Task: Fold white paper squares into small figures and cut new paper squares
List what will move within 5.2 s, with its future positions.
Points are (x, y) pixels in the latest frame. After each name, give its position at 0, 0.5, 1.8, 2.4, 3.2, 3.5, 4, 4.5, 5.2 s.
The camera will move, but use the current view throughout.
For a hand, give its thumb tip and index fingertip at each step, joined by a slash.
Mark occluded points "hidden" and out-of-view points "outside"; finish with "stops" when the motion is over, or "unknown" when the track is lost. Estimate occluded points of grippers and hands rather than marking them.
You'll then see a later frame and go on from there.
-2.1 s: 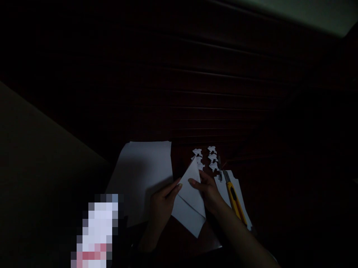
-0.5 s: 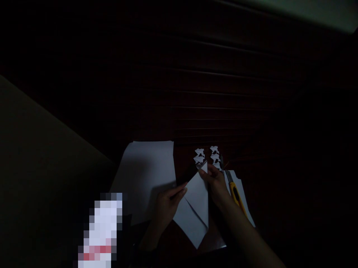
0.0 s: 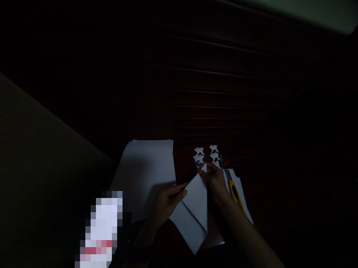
left hand: (186, 191)/(189, 184) (186, 188)/(187, 182) (187, 189)/(187, 183) (187, 189)/(188, 181) (182, 187)/(183, 180) (184, 187)/(184, 180) (185, 188)/(186, 180) stops
right hand: (201, 171)/(203, 166) (194, 173)/(197, 167) (197, 169)/(196, 174) (194, 169)/(193, 173) (188, 179)/(188, 180) (191, 175)/(191, 179) (194, 172)/(193, 173) (195, 169)/(195, 170) (196, 169)/(195, 171)

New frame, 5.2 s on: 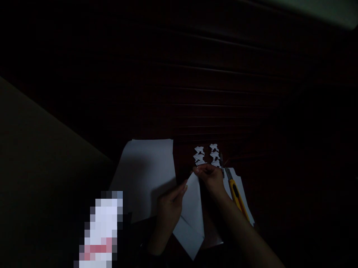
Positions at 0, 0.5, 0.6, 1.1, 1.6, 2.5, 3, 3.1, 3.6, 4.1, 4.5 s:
folded white paper sheet: (191, 214) (191, 215) (191, 215) (192, 216) (196, 221) (194, 221) (192, 222) (192, 222) (191, 225) (190, 225) (188, 226)
left hand: (185, 190)/(187, 182) (186, 189)/(188, 182) (186, 189)/(188, 182) (186, 189)/(188, 182) (190, 191)/(192, 190) (190, 194)/(190, 200) (189, 192)/(190, 195) (189, 191)/(190, 195) (189, 191)/(188, 199) stops
right hand: (196, 168)/(196, 170) (196, 169)/(197, 171) (197, 169)/(197, 171) (196, 169)/(198, 170) (197, 169)/(197, 171) (196, 169)/(196, 175) (190, 176)/(195, 184) (190, 177)/(195, 184) (189, 176)/(192, 177) (191, 177)/(193, 178) (192, 175)/(194, 178)

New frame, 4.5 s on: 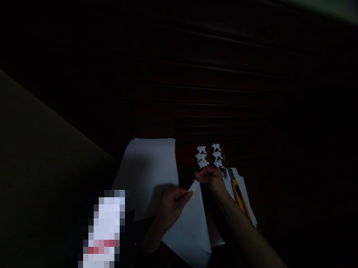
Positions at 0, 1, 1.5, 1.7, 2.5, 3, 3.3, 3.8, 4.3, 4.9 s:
folded white paper sheet: (191, 226) (190, 220) (188, 215) (193, 224) (196, 234) (195, 233) (195, 234) (197, 231) (198, 233) (195, 225)
left hand: (192, 193)/(191, 200) (185, 186)/(185, 195) (182, 185)/(182, 193) (182, 184)/(182, 193) (174, 180)/(179, 182) (184, 191)/(183, 198) (180, 188)/(180, 191) (183, 188)/(183, 193) (170, 181)/(173, 181) (181, 184)/(180, 192)
right hand: (195, 174)/(197, 178) (190, 178)/(194, 185) (190, 179)/(192, 188) (189, 185)/(193, 192) (185, 202)/(196, 206) (184, 202)/(196, 204) (184, 203)/(196, 206) (186, 200)/(198, 202) (188, 199)/(198, 203) (187, 192)/(195, 198)

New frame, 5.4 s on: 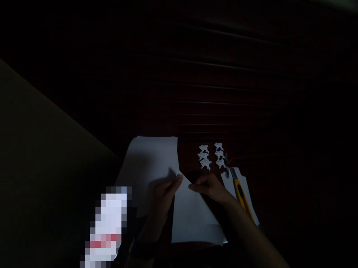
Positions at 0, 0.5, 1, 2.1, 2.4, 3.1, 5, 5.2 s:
folded white paper sheet: (194, 214) (194, 217) (188, 217) (183, 210) (194, 211) (185, 205) (210, 218) (209, 217)
left hand: (181, 181)/(182, 189) (183, 179)/(185, 186) (174, 175)/(178, 177) (172, 173)/(175, 178) (189, 181)/(191, 182) (178, 176)/(180, 176) unknown
right hand: (191, 187)/(196, 194) (192, 189)/(197, 197) (192, 196)/(199, 201) (212, 196)/(214, 202) (198, 187)/(195, 191) (199, 194)/(196, 198) (202, 202)/(201, 202) (205, 200)/(204, 200)

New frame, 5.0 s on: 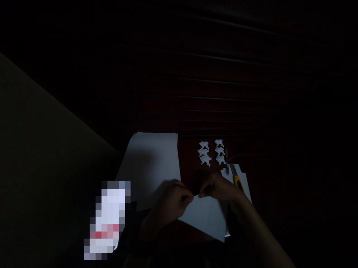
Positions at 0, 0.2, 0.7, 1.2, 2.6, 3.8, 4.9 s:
folded white paper sheet: (207, 214) (206, 213) (204, 214) (203, 209) (192, 218) (182, 168) (200, 190)
right hand: (200, 198)/(199, 198) (202, 196)/(202, 196) (210, 197)/(210, 196) (208, 193)/(208, 192) (215, 194)/(212, 196) (211, 163)/(202, 160) (204, 186)/(199, 175)

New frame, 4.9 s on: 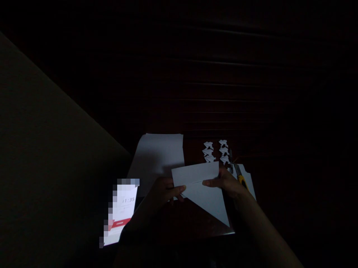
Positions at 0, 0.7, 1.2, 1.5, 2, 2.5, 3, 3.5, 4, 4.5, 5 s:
folded white paper sheet: (204, 188) (206, 194) (206, 195) (212, 202) (199, 184) (187, 185) (201, 184) (200, 182) (202, 191) (201, 201) (198, 206)
left hand: (184, 186)/(186, 188) (183, 187)/(189, 190) (182, 186)/(189, 185) (181, 191)/(188, 189) (171, 165)/(178, 168) (184, 175)/(184, 177) (198, 181)/(200, 182) (200, 179)/(201, 176) (199, 177)/(202, 177) (203, 183)/(200, 193) (204, 187)/(205, 190)
right hand: (207, 184)/(203, 174) (209, 185)/(203, 179) (209, 182)/(204, 177) (209, 186)/(204, 181) (207, 174)/(203, 170) (211, 191)/(200, 168) (209, 179)/(204, 172) (212, 166)/(204, 168) (211, 163)/(202, 162) (206, 166)/(196, 171) (201, 169)/(189, 174)

